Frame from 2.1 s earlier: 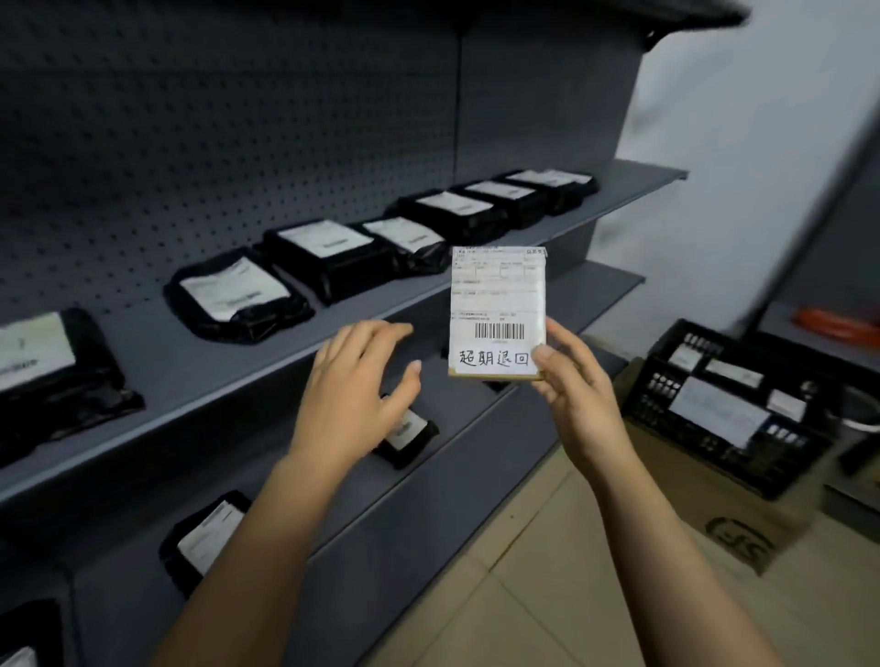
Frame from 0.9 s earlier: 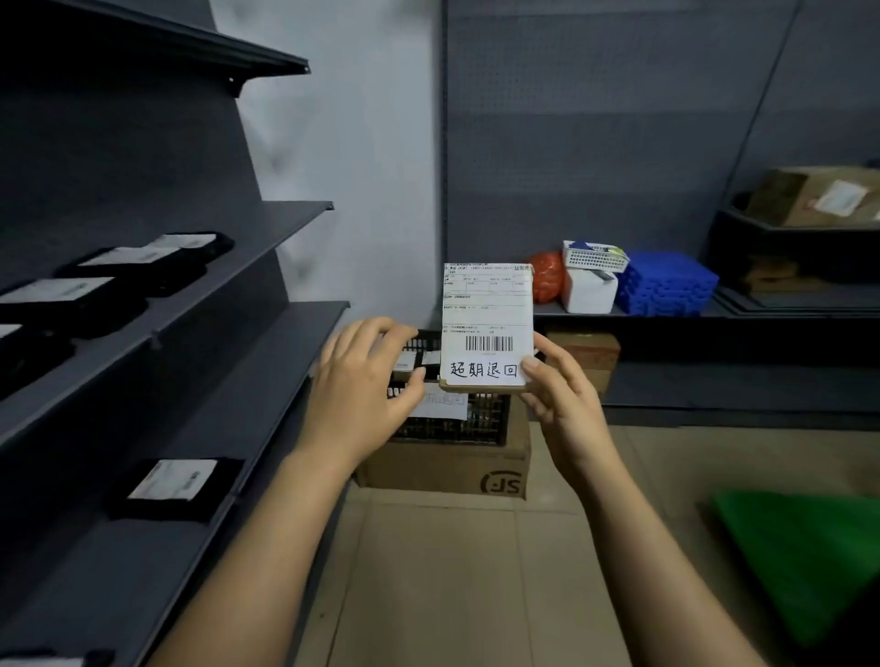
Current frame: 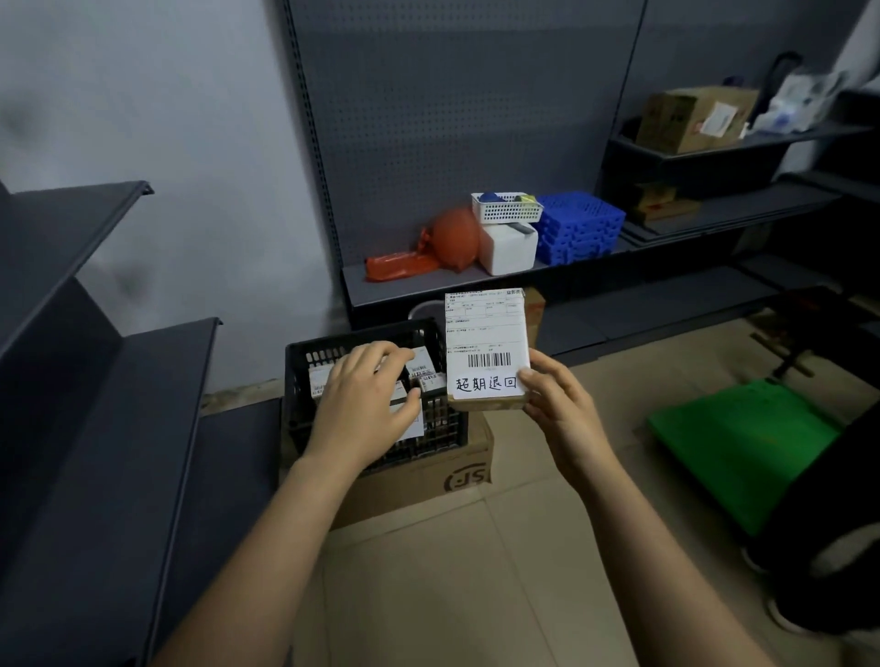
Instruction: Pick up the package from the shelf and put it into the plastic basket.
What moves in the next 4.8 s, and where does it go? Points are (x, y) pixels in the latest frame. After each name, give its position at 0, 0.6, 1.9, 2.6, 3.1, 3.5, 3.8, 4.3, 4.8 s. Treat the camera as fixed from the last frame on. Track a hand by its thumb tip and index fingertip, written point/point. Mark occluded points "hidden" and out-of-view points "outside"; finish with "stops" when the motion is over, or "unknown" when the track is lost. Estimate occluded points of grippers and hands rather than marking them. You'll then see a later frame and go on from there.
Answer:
small cardboard box with white label: (487, 348) (443, 275) (412, 339) (417, 341) (418, 341) (418, 341) (418, 341) (418, 341) hidden
left hand: (412, 389)/(408, 356) (398, 302)/(395, 285) (398, 354)/(396, 344) (415, 356)/(406, 343) (398, 338)/(397, 329) (373, 333)/(370, 322) (363, 340)/(356, 338) (313, 399)/(294, 404) outside
right hand: (520, 372)/(520, 352) (463, 278)/(463, 274) (422, 338)/(424, 339) (427, 345)/(425, 339) (418, 334)/(414, 327) (400, 327)/(396, 320) (384, 338)/(379, 333) (324, 392)/(307, 385) (257, 665)/outside

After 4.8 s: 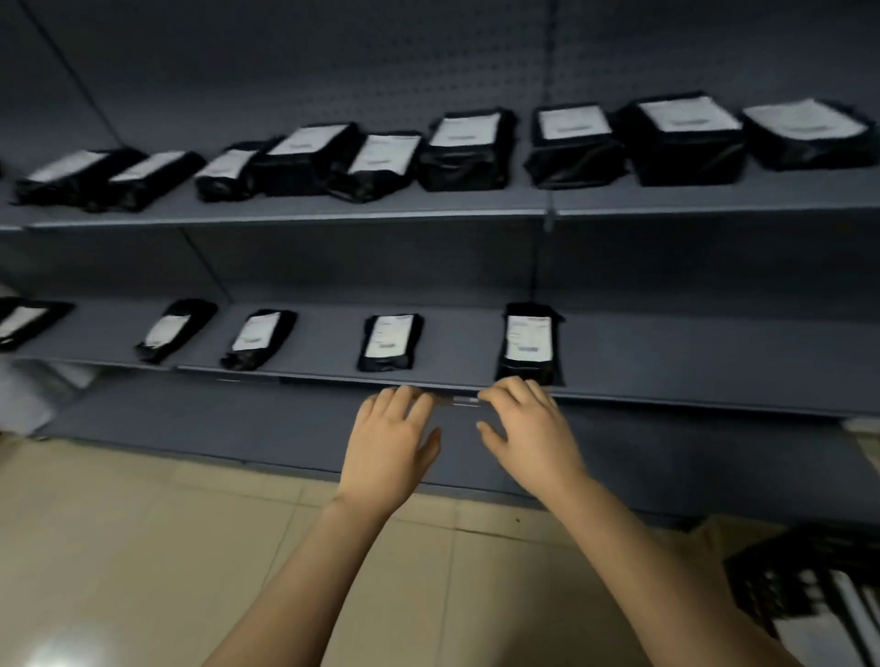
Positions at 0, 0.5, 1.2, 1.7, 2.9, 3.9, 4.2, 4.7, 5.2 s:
small black bagged package with white label: (390, 340) (390, 340) (390, 340) (390, 340) (379, 317) (365, 339) stops
left hand: (434, 432)/(428, 405) (311, 377)/(305, 357) (315, 338)/(315, 326) (350, 360)/(349, 350) (352, 350)/(348, 327) (342, 358)/(343, 332) (343, 359)/(343, 342) (350, 341)/(361, 335) (454, 339)/(460, 323)
right hand: (481, 421)/(480, 394) (362, 369)/(361, 347) (356, 342)/(359, 328) (387, 353)/(396, 345) (381, 351)/(388, 323) (368, 357)/(379, 336) (368, 357)/(379, 338) (392, 355)/(399, 338) (507, 347)/(512, 330)

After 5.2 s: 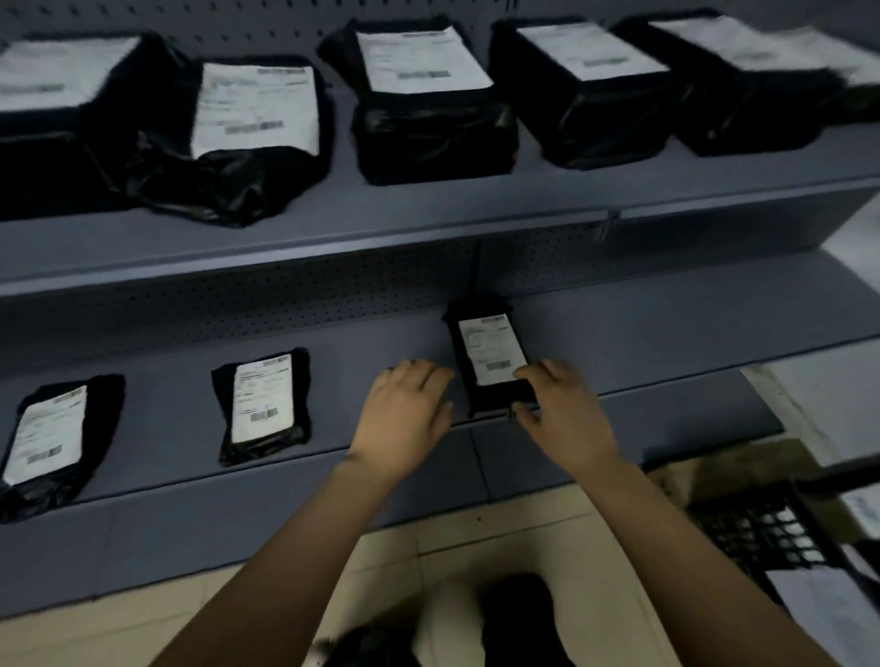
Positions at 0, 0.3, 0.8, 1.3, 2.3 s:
long black bagged package with white label: (491, 353) (491, 353) (491, 353) (490, 353) (480, 324)
left hand: (442, 410)/(444, 382) (500, 401)/(495, 376) (486, 388)/(471, 371) (490, 390)/(469, 368) (480, 390)/(457, 358)
right hand: (520, 403)/(518, 375) (555, 390)/(550, 366) (525, 381)/(527, 360) (511, 378)/(512, 355) (508, 382)/(520, 340)

